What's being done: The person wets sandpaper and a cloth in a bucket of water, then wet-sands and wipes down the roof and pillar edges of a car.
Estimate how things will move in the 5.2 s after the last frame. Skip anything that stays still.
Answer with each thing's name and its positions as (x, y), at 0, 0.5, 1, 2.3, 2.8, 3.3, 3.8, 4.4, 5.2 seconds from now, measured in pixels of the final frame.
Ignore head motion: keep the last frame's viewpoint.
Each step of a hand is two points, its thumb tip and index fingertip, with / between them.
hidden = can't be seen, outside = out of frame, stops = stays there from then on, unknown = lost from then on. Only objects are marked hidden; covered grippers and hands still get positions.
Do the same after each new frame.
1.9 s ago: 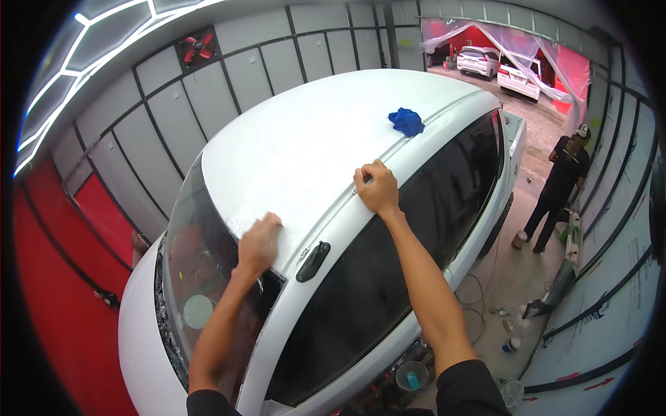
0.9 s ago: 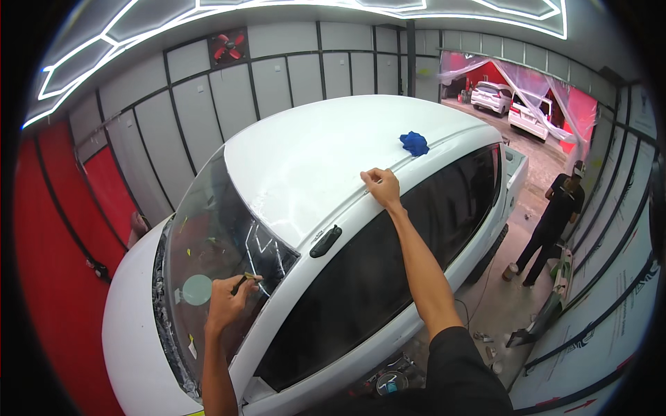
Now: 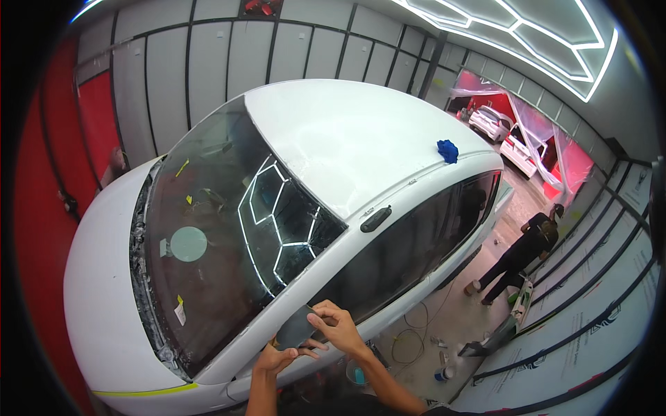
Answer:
blue cloth: (447, 151) (447, 151) (434, 144) (376, 140) stops
dark gray folded sandpaper: (296, 329) (242, 327) (196, 382) (310, 195) (286, 169) (284, 170) (300, 196) (304, 194) (306, 205)
left hand: (296, 349)/(308, 322) (243, 334)/(245, 313) (189, 387)/(184, 377) (302, 207)/(305, 184) (279, 182)/(281, 164) (277, 189)/(283, 169) (289, 205)/(297, 184) (295, 209)/(300, 192) (298, 210)/(300, 192)
right hand: (307, 318)/(306, 320) (404, 191)/(408, 184) (422, 141)/(439, 136) (367, 136)/(370, 141) (368, 137)/(370, 141) (367, 134)/(369, 137) (371, 137)/(372, 141) stops

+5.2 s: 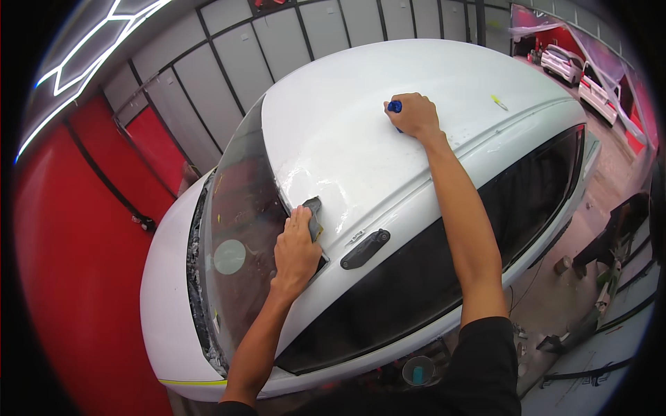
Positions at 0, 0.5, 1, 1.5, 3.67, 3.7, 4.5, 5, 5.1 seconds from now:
blue cloth: (395, 109) (395, 107) (392, 107) (402, 109) (367, 96) (366, 100) (360, 97) (372, 104) (363, 102)
dark gray folded sandpaper: (313, 215) (296, 186) (293, 180) (320, 225) (296, 181) (302, 195) (302, 202) (295, 182) (299, 208)
left hand: (303, 223)/(303, 202) (287, 204)/(288, 188) (289, 204)/(295, 179) (302, 233)/(311, 209) (285, 194)/(290, 182) (291, 206)/(297, 190) (289, 207)/(295, 189) (283, 200)/(285, 188) (288, 213)/(291, 197)
right hand: (388, 108)/(396, 113) (384, 106)/(393, 112) (385, 107)/(392, 109) (389, 108)/(395, 106) (365, 106)/(372, 102) (366, 106)/(374, 103) (359, 105)/(368, 102) (363, 110)/(371, 105) (364, 109)/(372, 105)

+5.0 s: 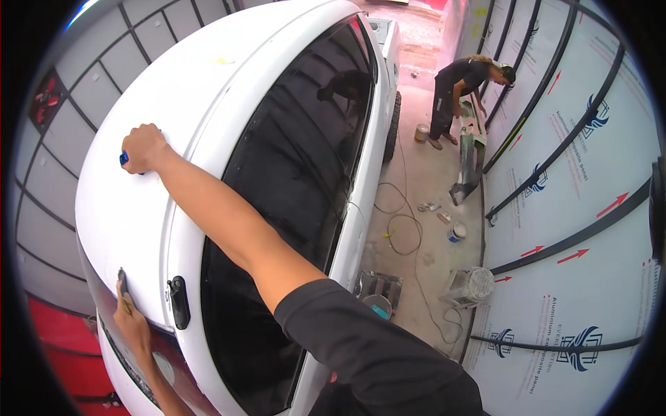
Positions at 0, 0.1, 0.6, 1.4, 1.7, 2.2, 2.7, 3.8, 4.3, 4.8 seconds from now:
dark gray folded sandpaper: (122, 282) (139, 301) (122, 294) (118, 283) (118, 287) (138, 289) (129, 291) (118, 295) (131, 289) (139, 308)
left hand: (127, 304)/(121, 292) (136, 312)/(128, 297) (129, 311)/(119, 293) (128, 301)/(121, 289) (127, 305)/(119, 289) (137, 307)/(128, 289) (136, 315)/(132, 305) (124, 309)/(116, 297) (133, 307)/(126, 294) (138, 311)/(130, 290)

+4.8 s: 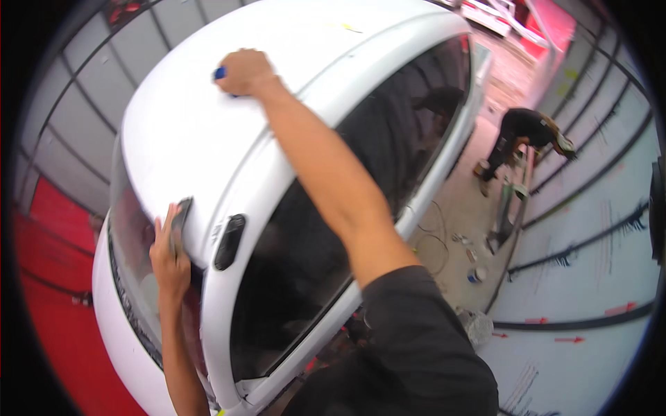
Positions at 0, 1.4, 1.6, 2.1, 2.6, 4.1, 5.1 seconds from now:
blue cloth: (221, 75) (220, 80) (219, 77) (221, 76) (220, 74) (229, 73) (238, 77)
dark gray folded sandpaper: (180, 222) (187, 201) (165, 190) (178, 202) (182, 206) (174, 184) (201, 214)
left hand: (178, 224)/(179, 200) (178, 210)/(177, 193) (167, 206)/(165, 193) (175, 218)/(171, 202) (173, 220)/(170, 199) (175, 199)/(172, 179) (192, 226)/(184, 199)

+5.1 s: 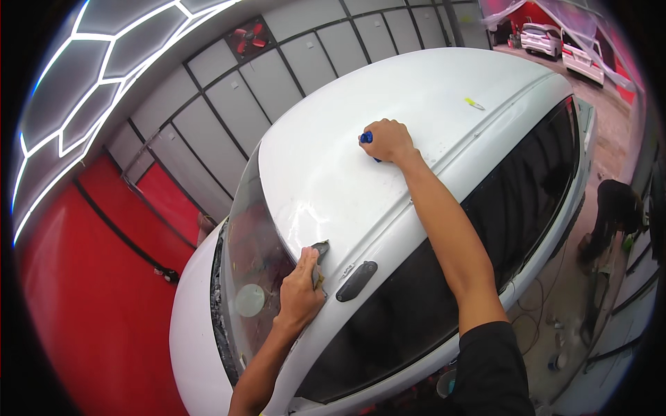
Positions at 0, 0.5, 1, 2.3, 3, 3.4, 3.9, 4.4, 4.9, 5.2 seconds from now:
blue cloth: (366, 139) (373, 137) (342, 242) (309, 219) (334, 268) (310, 335) (429, 232) (431, 197) (417, 220) (479, 165)
dark gray folded sandpaper: (319, 255) (294, 228) (284, 336) (358, 399) (353, 409) (368, 413) (366, 409) (380, 393) (400, 387) (390, 389)
left hand: (308, 262)/(306, 238) (294, 244)/(291, 237) (281, 337)/(287, 353) (351, 402)/(349, 409) (348, 412)/(337, 415) (364, 414)/outside (361, 412)/(357, 415) (372, 396)/(368, 400) (393, 389)/(395, 394) (388, 392)/(394, 391)
right hand: (365, 143)/(369, 141) (364, 140)/(373, 140) (336, 246)/(332, 227) (308, 240)/(302, 221) (337, 275)/(335, 257) (316, 350)/(302, 340) (424, 236)/(430, 224) (434, 204)/(431, 194) (413, 218)/(411, 208) (482, 163)/(483, 157)

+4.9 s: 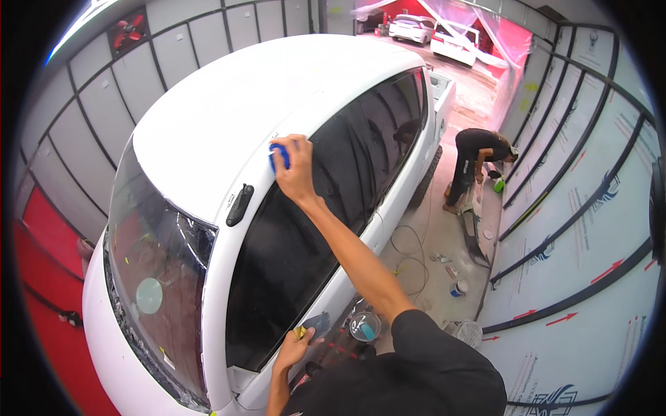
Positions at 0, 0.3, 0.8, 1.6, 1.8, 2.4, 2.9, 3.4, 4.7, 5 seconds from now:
blue cloth: (279, 157) (327, 116) (323, 317) (346, 345) (347, 341) (359, 323) (372, 305) (308, 114) (236, 161) (240, 166)
dark gray folded sandpaper: (315, 326) (307, 329) (317, 303) (382, 353) (367, 363) (374, 368) (377, 342) (378, 242) (329, 94) (325, 100)
left hand: (310, 329)/(315, 334) (307, 331)/(312, 331) (307, 311)/(329, 311) (359, 341)/(358, 345) (353, 342)/(352, 338) (349, 348)/(347, 345) (372, 294)/(372, 296) (317, 122)/(314, 111) (243, 155)/(236, 158) (247, 158)/(240, 159)
right hand: (276, 156)/(273, 148) (329, 114)/(330, 110) (323, 318)/(323, 310) (382, 353)/(377, 354) (373, 371)/(374, 362) (374, 374)/(379, 359) (374, 347)/(377, 338) (380, 244)/(379, 242) (328, 99)/(337, 83) (329, 103)/(336, 85)

